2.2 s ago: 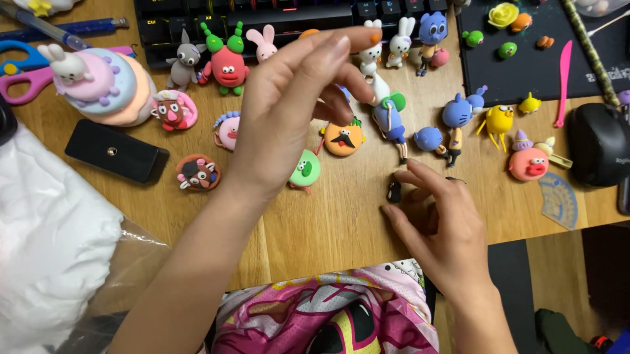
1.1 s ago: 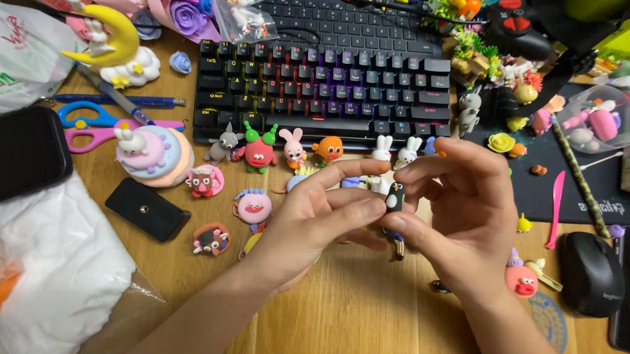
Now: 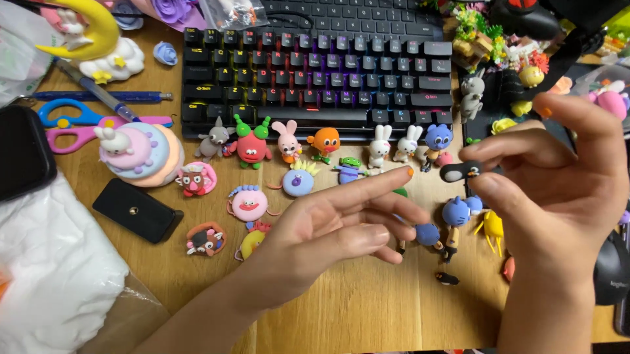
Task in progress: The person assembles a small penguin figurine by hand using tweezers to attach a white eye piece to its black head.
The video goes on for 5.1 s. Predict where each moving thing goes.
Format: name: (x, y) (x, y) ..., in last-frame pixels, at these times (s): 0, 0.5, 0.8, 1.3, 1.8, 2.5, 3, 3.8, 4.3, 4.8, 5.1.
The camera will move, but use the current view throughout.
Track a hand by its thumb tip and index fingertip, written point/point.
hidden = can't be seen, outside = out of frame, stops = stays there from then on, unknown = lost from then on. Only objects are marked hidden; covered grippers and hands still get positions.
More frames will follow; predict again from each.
small black clay penguin: (460, 172) (445, 177) (441, 179) (438, 181) (443, 184) (417, 240) (355, 164) (357, 165) (359, 167) (362, 169) (355, 164)
tiny orange clay piece: (411, 172) (421, 182) (421, 184) (421, 185) (425, 193) (418, 261) hidden hidden hidden hidden hidden
tiny orange clay piece: (546, 112) (506, 110) (501, 113) (496, 117) (499, 116) (428, 161) (379, 174) (378, 168) (378, 169) (378, 168) (372, 159)
left hand: (379, 235)/(413, 174) (368, 232)/(421, 192) (370, 233)/(420, 194) (372, 235)/(420, 196) (370, 235)/(423, 197) (404, 254)/(419, 245) (350, 179)/(353, 156) (352, 181)/(356, 156) (357, 181)/(360, 156) (359, 182)/(363, 156) (353, 182)/(351, 154)
right hand: (480, 178)/(545, 106) (462, 181)/(514, 102) (457, 183)/(509, 106) (453, 185)/(503, 112) (461, 184)/(502, 107) (437, 233)/(421, 155) (419, 229)/(378, 168) (424, 248)/(373, 166) (422, 246)/(373, 166) (417, 244)/(373, 166) (418, 251)/(373, 162)

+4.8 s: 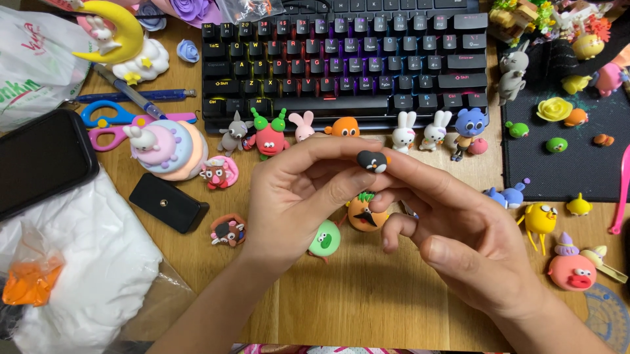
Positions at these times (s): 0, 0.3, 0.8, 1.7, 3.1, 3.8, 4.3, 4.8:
small black clay penguin: (372, 161) (365, 156) (368, 159) (366, 158) (418, 212) (414, 316) (410, 316) (429, 301)
light blue plastic tweezers: hidden hidden hidden hidden outside outside (611, 340) (542, 347)
tiny orange clay piece: (389, 160) (381, 150) (383, 151) (378, 150) hidden hidden hidden hidden
left hand: (369, 175)/(373, 148) (363, 175)/(361, 145) (366, 179)/(363, 148) (367, 178)/(364, 148) (413, 228)/(419, 209) (406, 331)/(416, 308) (404, 323)/(407, 303) (398, 326)/(400, 306)
right hand: (429, 244)/(386, 158) (428, 251)/(385, 153) (426, 255)/(384, 156) (424, 257)/(381, 161) outside outside outside/(629, 353) (547, 353)/(556, 342)

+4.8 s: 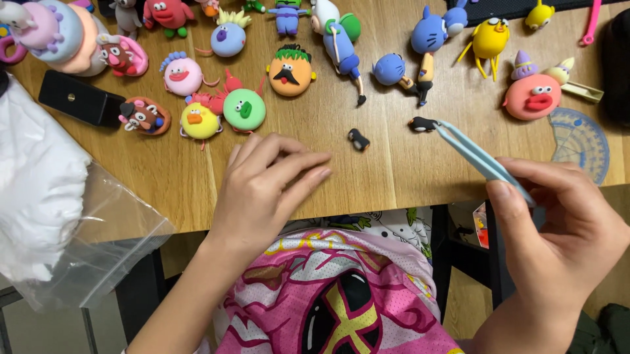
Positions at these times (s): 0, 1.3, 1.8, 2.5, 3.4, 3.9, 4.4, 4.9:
small black clay penguin: (358, 140) (353, 136) (361, 139) (373, 144) (379, 147) (378, 147) (367, 135) (369, 130)
light blue plastic tweezers: (482, 160) (380, 156) (374, 139) (471, 166) (457, 164) (455, 163) (505, 192) (389, 203)
left hand: (327, 172)/(328, 153) (336, 140)/(347, 118) (347, 135)/(355, 115) (366, 146)/(374, 130) (381, 150)/(388, 131) (381, 149)/(389, 132) (363, 141)/(367, 113) (350, 188)/(357, 160)
right hand: (496, 176)/(508, 164) (406, 178)/(406, 164) (395, 162)/(399, 149) (487, 177)/(493, 168) (467, 172)/(470, 167) (464, 173)/(468, 167) (528, 203)/(521, 186) (414, 202)/(381, 217)

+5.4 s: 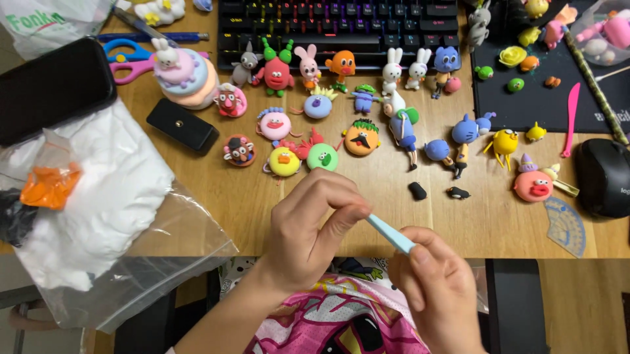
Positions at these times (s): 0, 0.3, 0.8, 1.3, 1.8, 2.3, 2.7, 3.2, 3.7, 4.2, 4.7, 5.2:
light blue plastic tweezers: (394, 236) (348, 236) (387, 178) (376, 177) (372, 192) (389, 208) (395, 224) (381, 225) (379, 225) (373, 214) (379, 218) (399, 222)
left hand: (359, 208)/(361, 206) (318, 195)/(328, 202) (293, 84)/(297, 114) (316, 146)/(328, 142) (329, 171)/(333, 164) (236, 142)/(246, 145) (321, 189)/(321, 193) (345, 196)/(344, 198) (340, 201)/(346, 200) (353, 212)/(347, 211) (322, 211)/(306, 199) (348, 211)/(341, 199)
right hand: (414, 252)/(394, 241) (364, 256)/(352, 244) (394, 199)/(368, 191) (369, 187)/(362, 165) (376, 204)/(372, 193) (398, 210)/(414, 207) (397, 217)/(419, 221) (388, 229)/(404, 215) (385, 231)/(388, 208) (386, 220)/(380, 219) (391, 221)/(383, 221) (396, 225)/(402, 219)

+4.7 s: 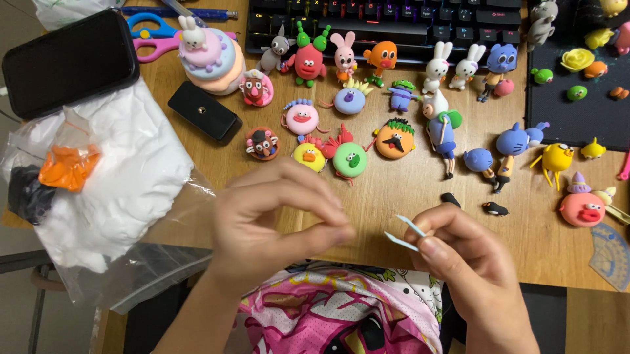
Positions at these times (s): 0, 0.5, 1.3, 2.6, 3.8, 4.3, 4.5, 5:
light blue plastic tweezers: (409, 235) (433, 244) (408, 245) (413, 217) (406, 212) (417, 215) (415, 222) (411, 228)
left hand: (355, 234)/(340, 219) (385, 236)/(378, 220) (385, 223)/(392, 224) (378, 187)/(381, 189) (358, 174)/(366, 180) (382, 181)/(388, 181) (405, 198)/(408, 188) (395, 203)/(400, 197)
right hand: (424, 241)/(414, 238) (430, 247)/(437, 240) (410, 255)/(426, 245) (412, 219)/(426, 213) (416, 217)/(424, 213) (430, 224)/(416, 223) (430, 229)/(407, 232) (420, 227)/(393, 230)

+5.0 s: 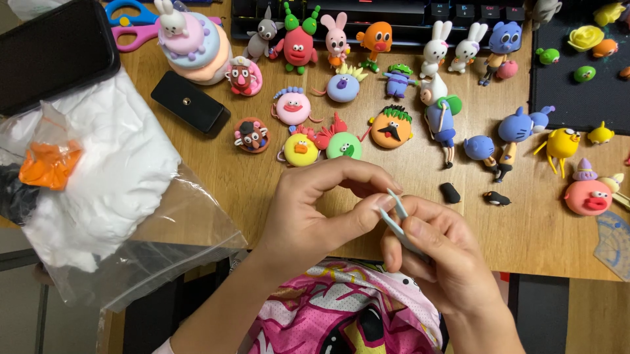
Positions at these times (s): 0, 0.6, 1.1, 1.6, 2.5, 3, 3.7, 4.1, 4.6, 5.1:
light blue plastic tweezers: (402, 224) (394, 229) (396, 229) (400, 220) (405, 215) (405, 215) (438, 242) (545, 250) stops
left hand: (383, 200)/(388, 193) (377, 196)/(384, 194) (378, 198)/(385, 194) (342, 162)/(359, 179) (366, 188)/(370, 186) (368, 193)/(371, 192) (364, 195)/(354, 208) (463, 208)/(470, 193) (463, 193)/(466, 173) (467, 206)/(476, 193)
right hand: (411, 223)/(383, 226) (404, 226)/(378, 227) (405, 226)/(380, 229) (408, 218)/(382, 219) (413, 219)/(421, 213) (417, 220)/(425, 214) (439, 243)/(447, 239) (561, 262)/(544, 251) (567, 258)/(549, 250) (566, 258)/(549, 248)

